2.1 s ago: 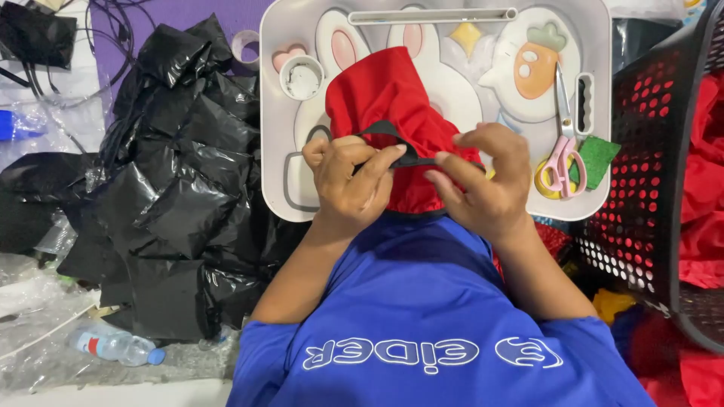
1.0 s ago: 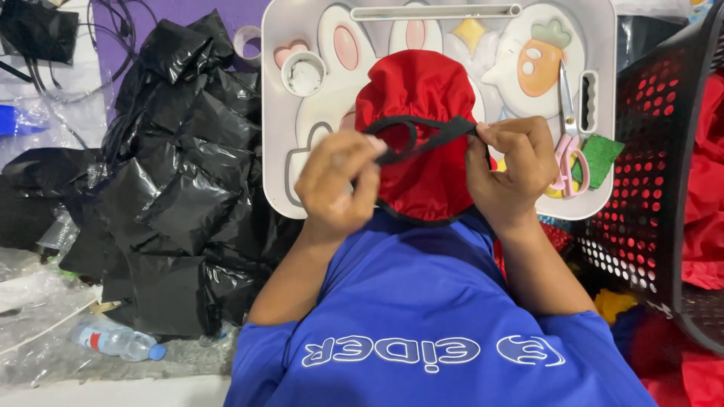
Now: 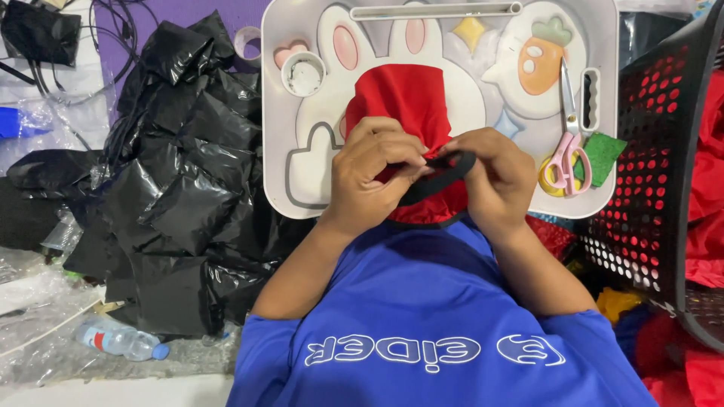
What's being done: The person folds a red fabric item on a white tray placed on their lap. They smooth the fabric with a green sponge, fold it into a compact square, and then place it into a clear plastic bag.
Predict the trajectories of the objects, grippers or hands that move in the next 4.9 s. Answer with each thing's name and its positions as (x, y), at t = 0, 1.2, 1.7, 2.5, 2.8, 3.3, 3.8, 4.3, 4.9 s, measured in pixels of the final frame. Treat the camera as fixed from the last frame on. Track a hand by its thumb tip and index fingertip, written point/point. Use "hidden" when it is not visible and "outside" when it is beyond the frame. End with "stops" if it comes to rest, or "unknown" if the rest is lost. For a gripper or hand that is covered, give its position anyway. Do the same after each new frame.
red fabric cover with black elastic trim: (407, 119) (405, 117) (410, 117) (420, 117) (422, 121) (424, 145) (422, 152) (426, 148) (418, 153)
pink-handled scissors: (568, 133) (568, 133) (568, 133) (568, 133) (568, 133) (567, 118) (571, 128) stops
left hand: (433, 160)/(429, 163) (430, 151)/(431, 134) (433, 145)/(426, 141) (440, 148)/(433, 143) (437, 153)/(434, 146) (417, 147)/(423, 136) (420, 151)/(414, 137) (408, 150)/(403, 138) (413, 155)/(410, 145)
right hand: (458, 151)/(449, 148) (433, 162)/(432, 159) (436, 148)/(437, 142) (440, 145)/(442, 143) (448, 146)/(448, 148) (549, 151)/(566, 146) (556, 169)/(578, 157) (558, 172)/(581, 176) (555, 180)/(553, 162)

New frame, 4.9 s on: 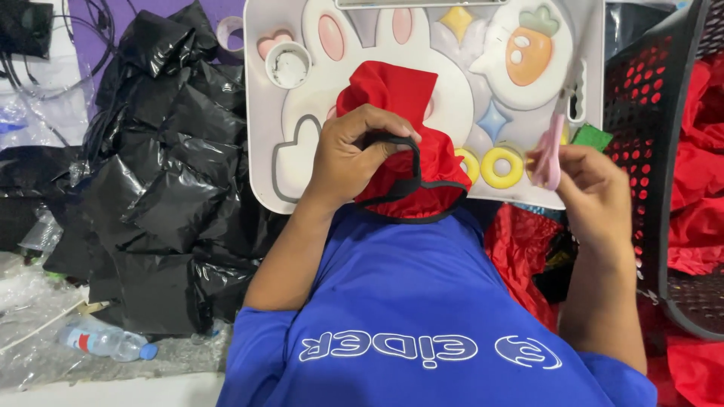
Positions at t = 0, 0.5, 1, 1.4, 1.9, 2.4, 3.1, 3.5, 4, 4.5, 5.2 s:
red fabric cover with black elastic trim: (409, 147) (404, 138) (404, 134) (405, 135) (403, 136) (374, 151) (392, 145) (377, 127) (377, 136) (374, 138) (390, 130)
pink-handled scissors: (559, 122) (481, 187) (463, 180) (462, 178) (468, 181) (546, 114) (519, 119) (507, 117) stops
left hand: (405, 149)/(402, 138) (398, 145)/(392, 131) (398, 147)/(394, 132) (398, 148)/(394, 132) (398, 144)/(394, 130) (374, 127)/(375, 114) (390, 150)/(384, 148) (401, 155)/(400, 174) (360, 157)/(354, 178) (356, 160)/(356, 184) (298, 158)/(284, 178)
right hand: (547, 171)/(545, 154) (472, 256)/(481, 189) (467, 235)/(481, 196) (466, 225)/(482, 195) (464, 236)/(480, 193) (542, 161)/(556, 151) (527, 145)/(540, 140) (428, 144)/(432, 157) (457, 144)/(459, 159) (459, 151)/(455, 168) (510, 131)/(514, 135)

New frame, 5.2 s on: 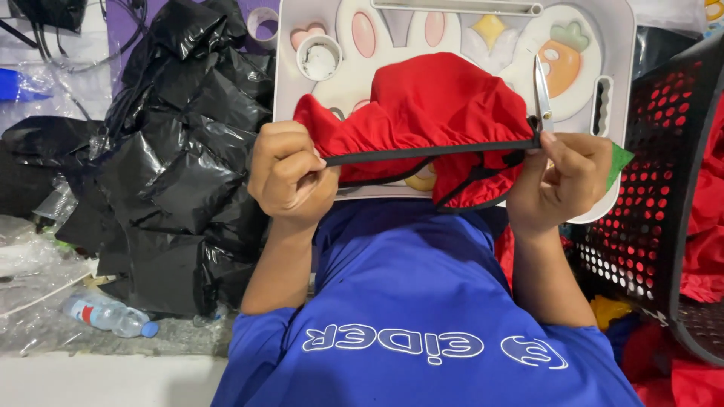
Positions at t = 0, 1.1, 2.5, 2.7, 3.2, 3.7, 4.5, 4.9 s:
red fabric cover with black elastic trim: (424, 124) (412, 125) (387, 120) (385, 122) (390, 115) (389, 118) (399, 116) (398, 115)
left hand: (330, 145)/(318, 162) (331, 120)/(326, 114) (408, 245)/(396, 223) (417, 191)/(431, 176) (345, 133)/(368, 151) (391, 143)/(415, 156) (327, 137)/(355, 139) (368, 135)/(388, 166)
right hand: (540, 136)/(546, 140) (512, 117)/(513, 108) (466, 115)/(462, 124) (470, 125)/(460, 130) (505, 132)/(497, 143) (453, 149)/(466, 142) (516, 139)/(526, 152) (494, 139)/(492, 143)

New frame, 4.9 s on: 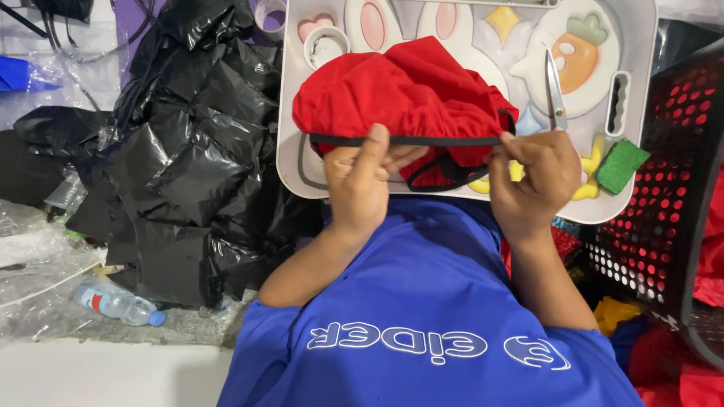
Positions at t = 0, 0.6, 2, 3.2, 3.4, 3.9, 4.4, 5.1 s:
red fabric cover with black elastic trim: (407, 107) (419, 106) (429, 113) (419, 85) (407, 91) (408, 96) (422, 92) (435, 80)
left hand: (376, 128)/(396, 160) (422, 160)/(421, 145) (383, 119)/(389, 113) (350, 122)/(349, 131) (356, 128)/(349, 134) (326, 134)/(316, 150) (329, 108)/(322, 104) (368, 118)/(373, 94)
right hand: (506, 134)/(503, 138) (477, 123)/(481, 126) (516, 115)/(514, 113) (534, 91)/(568, 79) (502, 104)/(519, 83) (544, 104)/(552, 118) (549, 96)/(562, 98) (518, 109)/(535, 107)

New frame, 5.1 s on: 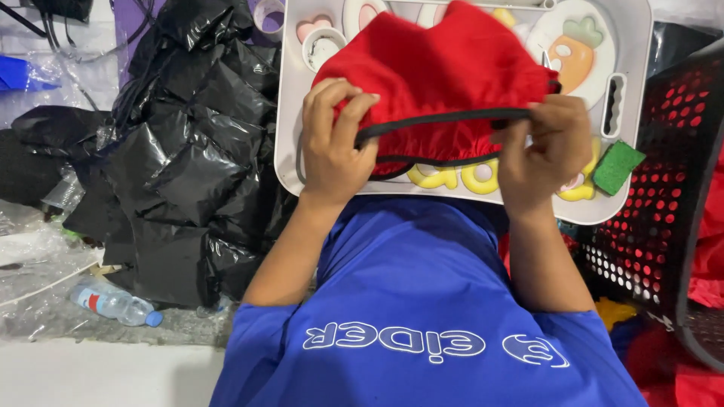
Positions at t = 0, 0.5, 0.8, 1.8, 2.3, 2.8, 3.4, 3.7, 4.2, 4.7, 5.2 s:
red fabric cover with black elastic trim: (439, 85) (448, 94) (450, 95) (426, 35) (423, 49) (365, 54) (418, 102) (398, 85) (472, 69) (429, 90) (412, 98)
left hand: (371, 122)/(377, 98) (401, 147)/(397, 136) (421, 170)/(412, 134) (201, 41)/outside (223, 85)/(258, 82) (179, 56)/(188, 35) (138, 78)/(127, 58) (171, 74)/(174, 36) (255, 122)/(236, 73) (388, 108)/(437, 113) (347, 140)/(356, 115)
right hand: (520, 114)/(538, 112) (553, 107)/(572, 104) (560, 101)/(583, 98) (715, 26)/outside (582, 76)/(597, 52) unknown

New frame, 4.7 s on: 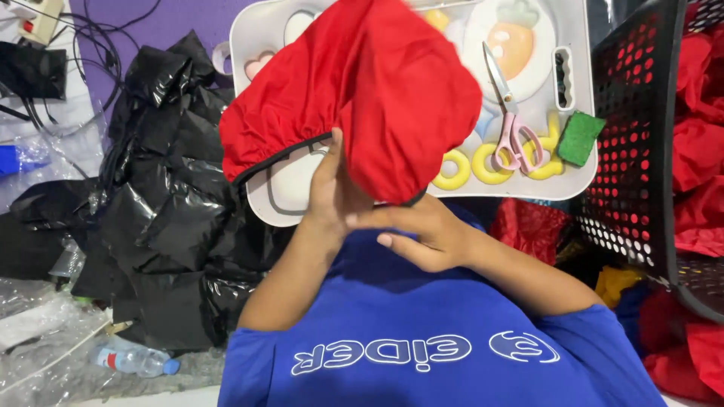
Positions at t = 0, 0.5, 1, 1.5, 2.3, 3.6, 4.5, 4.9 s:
red fabric cover with black elastic trim: (356, 99) (351, 108) (384, 99) (360, 73) (379, 115) (379, 120) stops
green sponge: (580, 138) (580, 138) (580, 138) (580, 138) (580, 138) (573, 128) (388, 87) (372, 82)
left hand: (325, 124)/(379, 117) (296, 161)/(302, 134) (250, 135)/(276, 114) (159, 72)/(205, 39) (286, 157)/(282, 138) (401, 205)/(399, 158) (400, 233)/(403, 205) (400, 248)/(409, 224)
right hand: (385, 235)/(358, 216) (449, 162)/(416, 150) (492, 12)/outside outside (498, 120)/(499, 124) (563, 127)/(588, 115) (403, 97)/(401, 92) (386, 94)/(387, 88)

